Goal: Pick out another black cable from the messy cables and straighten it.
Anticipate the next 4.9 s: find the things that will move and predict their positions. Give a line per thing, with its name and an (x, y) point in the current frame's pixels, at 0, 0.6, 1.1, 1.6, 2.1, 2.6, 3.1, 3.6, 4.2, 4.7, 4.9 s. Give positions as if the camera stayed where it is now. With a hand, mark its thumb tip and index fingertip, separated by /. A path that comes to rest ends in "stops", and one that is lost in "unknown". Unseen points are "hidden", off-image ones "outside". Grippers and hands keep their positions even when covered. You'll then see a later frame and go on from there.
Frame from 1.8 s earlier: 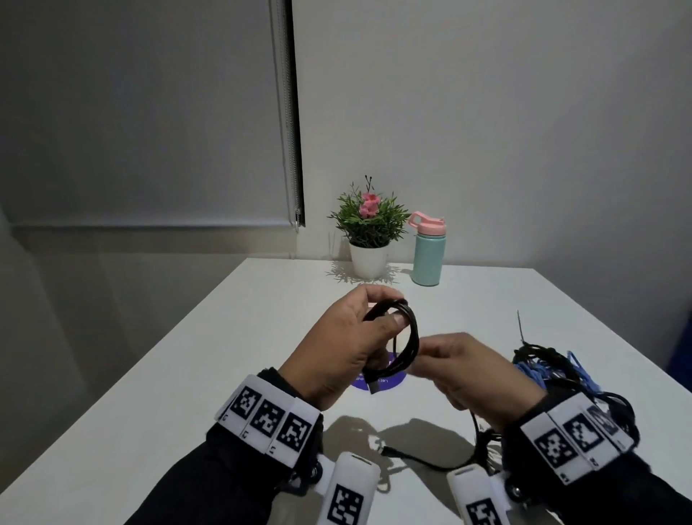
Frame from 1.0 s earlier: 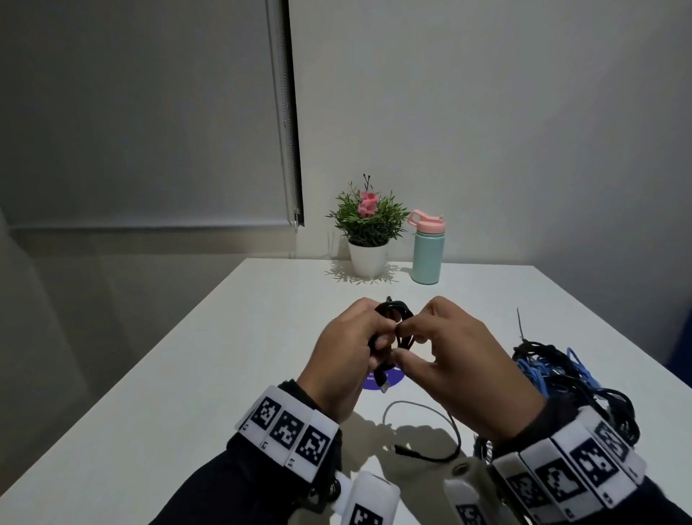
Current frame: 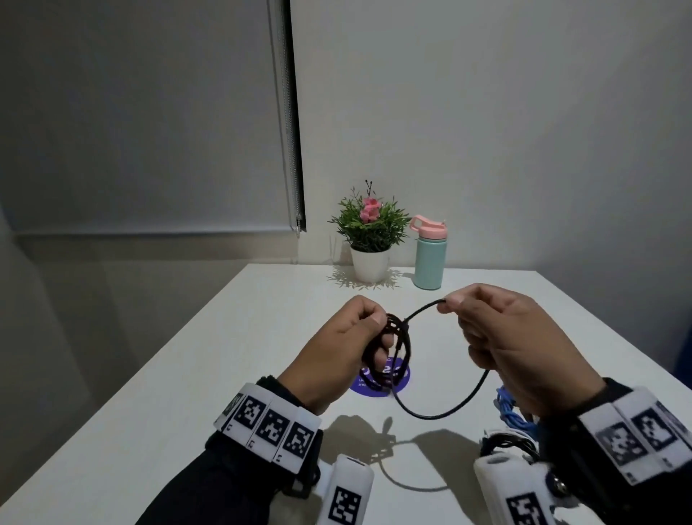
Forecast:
thin black USB cable: (388, 352) (389, 344) (391, 345) (381, 330) (386, 347) (392, 360) (383, 366) (404, 389) (378, 362) (392, 349) (394, 352)
left hand: (377, 316)/(383, 329) (398, 331)/(384, 323) (387, 321)/(387, 326) (379, 309)/(391, 306) (381, 303)/(405, 315) (388, 323)/(406, 334) (385, 336)/(387, 336) (405, 373)/(407, 362) (369, 336)/(367, 348) (400, 326)/(403, 338) (408, 325)/(402, 353)
right hand: (452, 296)/(441, 310) (412, 349)/(423, 384) (422, 335)/(422, 335) (403, 337)/(395, 330) (417, 336)/(424, 353) (425, 311)/(447, 344) (451, 300)/(444, 306) (437, 324)/(436, 330) (415, 324)/(406, 322) (394, 352)/(391, 340) (399, 351)/(396, 353)

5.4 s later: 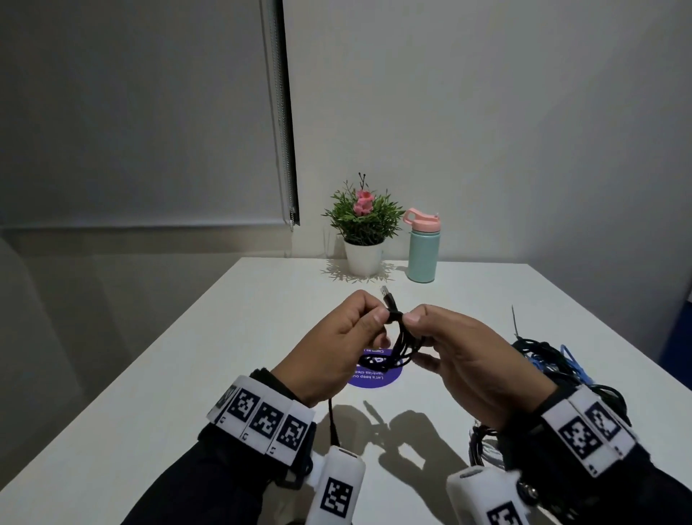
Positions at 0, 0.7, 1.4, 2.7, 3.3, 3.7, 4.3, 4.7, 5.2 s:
thin black USB cable: (393, 342) (401, 349) (400, 375) (375, 341) (374, 327) (373, 330) (406, 365) (389, 347) (374, 342)
left hand: (379, 308)/(382, 326) (395, 327)/(393, 339) (395, 336)/(396, 348) (374, 321)/(387, 312) (372, 307)/(383, 294) (371, 310)/(383, 306) (397, 349)/(420, 329) (382, 332)/(404, 327) (368, 325)/(375, 332)
right hand: (400, 319)/(405, 331) (414, 314)/(409, 343) (403, 327)/(415, 350) (425, 313)/(418, 303) (391, 336)/(390, 341) (422, 301)/(422, 325) (408, 313)/(403, 355) (404, 347)/(403, 356) (385, 338)/(375, 334)

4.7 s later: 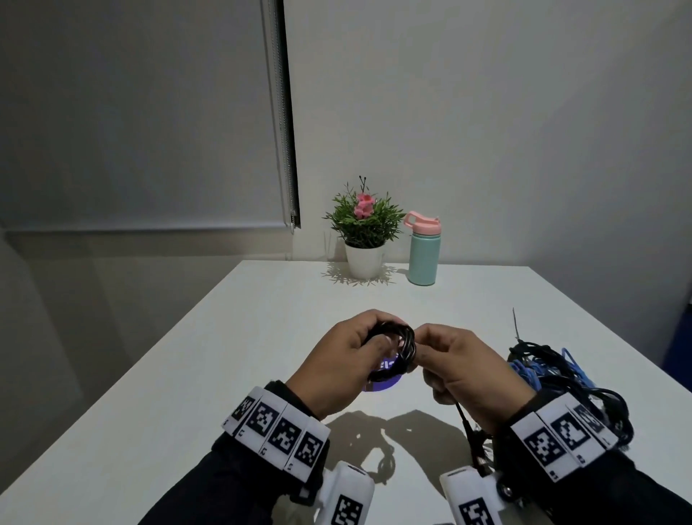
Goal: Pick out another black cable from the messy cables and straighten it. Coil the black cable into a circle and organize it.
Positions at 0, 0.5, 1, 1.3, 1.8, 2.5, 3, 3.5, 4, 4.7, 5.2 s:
thin black USB cable: (389, 351) (375, 345) (381, 357) (369, 343) (382, 336) (371, 332) (366, 341) (376, 339) (376, 407) (370, 437) (364, 428)
small black coiled cable: (483, 449) (483, 449) (483, 449) (483, 449) (483, 449) (483, 449) (483, 449) (483, 449) (483, 449) (509, 493) (367, 441)
left hand: (382, 336)/(405, 331) (369, 329)/(375, 335) (383, 317)/(376, 343) (372, 314)/(372, 330) (396, 331)/(388, 321) (388, 312)/(377, 305) (364, 303)/(379, 304) (372, 333)/(390, 302) (373, 386)/(388, 370) (359, 403)/(378, 392) (359, 386)/(379, 392)
right hand: (404, 351)/(404, 360) (385, 342)/(375, 337) (384, 357)/(387, 364) (402, 336)/(397, 351) (398, 345)/(394, 359) (386, 345)/(382, 333) (404, 326)/(413, 348) (404, 330)/(381, 329) (389, 380)/(377, 384) (482, 469)/(511, 466) (395, 417)/(404, 421)

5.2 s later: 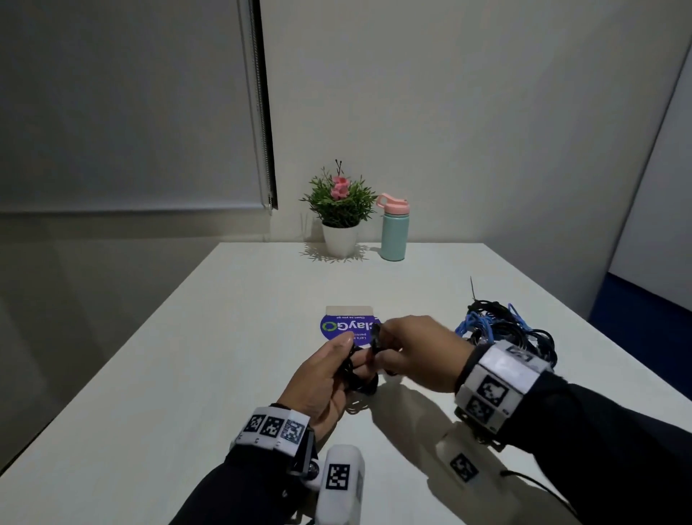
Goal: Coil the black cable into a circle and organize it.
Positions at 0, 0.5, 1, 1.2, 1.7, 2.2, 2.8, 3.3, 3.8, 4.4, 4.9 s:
small black coiled cable: (373, 349) (360, 367) (361, 366) (360, 365) (370, 374) (354, 375) (358, 380) hidden hidden hidden hidden
blue coiled cable: (476, 327) (476, 327) (459, 338) (458, 338) (365, 324) (350, 350) (352, 353) (338, 351) (348, 361) (347, 361) (339, 353)
white coiled cable: hidden (417, 365) (417, 365) (417, 365) (417, 365) (417, 365) (394, 345) (355, 345) (373, 355) (370, 351) (360, 355)
black coiled cable with wide plug: (510, 333) (510, 333) (510, 333) (510, 333) (510, 333) (510, 333) (510, 333) (510, 333) (488, 339) (449, 328) (355, 335)
left hand: (350, 336)/(365, 342) (344, 344)/(347, 330) (349, 347)/(351, 329) (350, 347)/(350, 329) (356, 347)/(356, 333) (360, 348)/(348, 330) (355, 334)/(351, 342) (361, 342)/(348, 329) (366, 348)/(361, 340) (359, 338)/(352, 336) (351, 335)/(350, 328)
right hand: (381, 356)/(388, 357) (450, 317)/(456, 307) (465, 341)/(485, 343) (457, 326)/(466, 324) (371, 331)/(379, 317) (388, 322)/(368, 324) (410, 355)/(407, 352) (371, 362)/(359, 361) (483, 320)/(469, 315) (440, 315)/(446, 306) (351, 327)/(354, 325)

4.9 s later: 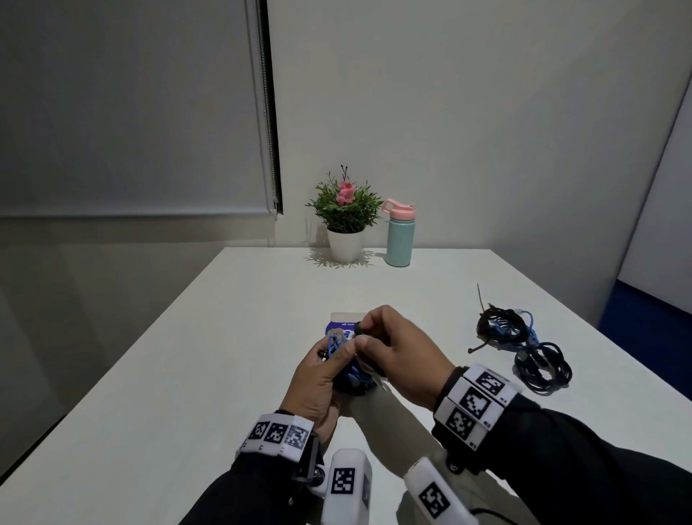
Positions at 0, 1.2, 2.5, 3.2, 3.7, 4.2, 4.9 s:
blue coiled cable: (346, 363) (341, 355) (322, 346) (330, 347) (329, 351) (324, 343) (315, 346)
black coiled cable with wide plug: (362, 344) (378, 359) (352, 365) (369, 369) (368, 367) (358, 361) (354, 361)
black coiled cable with slim plug: (501, 326) (487, 327) (358, 332) (372, 350) (369, 348) (348, 335) (343, 338)
thick black coiled cable: (542, 367) (542, 367) (542, 367) (551, 383) (462, 353) (360, 342) (363, 339)
blue coiled network cable: (523, 333) (523, 333) (523, 333) (523, 333) (523, 333) (523, 333) (506, 337)
left hand: (358, 344)/(357, 335) (365, 353)/(358, 336) (355, 338)/(353, 325) (362, 347)/(360, 336) (363, 347)/(351, 335) (360, 340)/(328, 322) (356, 345)/(327, 326)
right hand: (357, 335)/(360, 334) (488, 341)/(486, 340) (364, 371)/(339, 354) (516, 370)/(544, 364) (445, 350)/(455, 338) (377, 333)/(363, 332) (511, 339)/(523, 344)

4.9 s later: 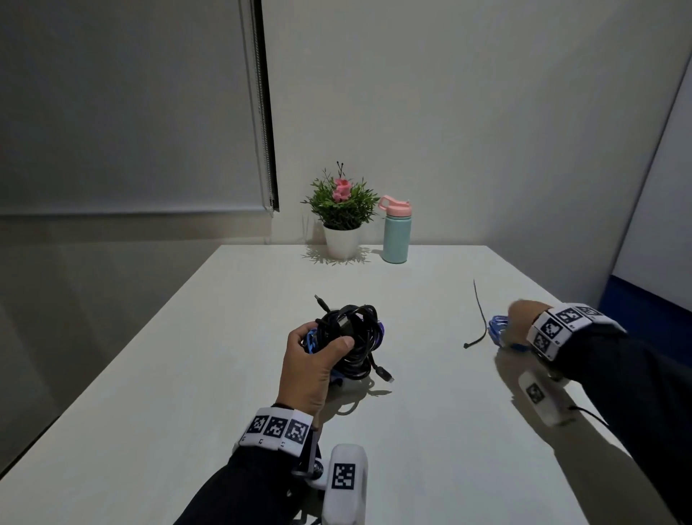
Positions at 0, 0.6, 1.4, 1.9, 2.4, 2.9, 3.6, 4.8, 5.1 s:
blue coiled cable: (311, 342) (312, 342) (312, 340) (309, 341) (310, 341) (306, 340) (293, 327) (330, 328) (347, 339)
black coiled cable with wide plug: (350, 356) (346, 355) (347, 358) (345, 359) (346, 358) (340, 360) (320, 337) (351, 337) (369, 340)
black coiled cable with slim plug: (338, 333) (335, 331) (330, 328) (328, 329) (330, 327) (328, 328) (317, 319) (353, 322) (374, 324)
thick black coiled cable: (358, 333) (351, 334) (348, 343) (346, 335) (347, 332) (346, 332) (332, 319) (367, 324) (387, 327)
blue coiled network cable: (502, 331) (372, 312) (352, 314) (364, 322) (365, 321) (366, 322) (367, 311) (401, 315) (416, 313)
black zip tie: (482, 315) (482, 315) (482, 315) (482, 315) (465, 302) (408, 319) (452, 262) (485, 310) (484, 310)
left hand: (353, 341)/(323, 323) (353, 340)/(320, 320) (356, 334)/(322, 317) (346, 336)/(321, 323) (346, 338)/(321, 323) (346, 338)/(316, 323) (332, 322)/(295, 315) (370, 331)/(324, 301) (362, 330)/(346, 308)
right hand: (506, 334)/(518, 339) (372, 336)/(381, 340) (358, 330)/(352, 329) (448, 284)/(436, 288) (472, 338)/(480, 333) (429, 332)/(432, 331) (434, 296)/(407, 290) (414, 324)/(403, 328) (409, 328)/(407, 334)

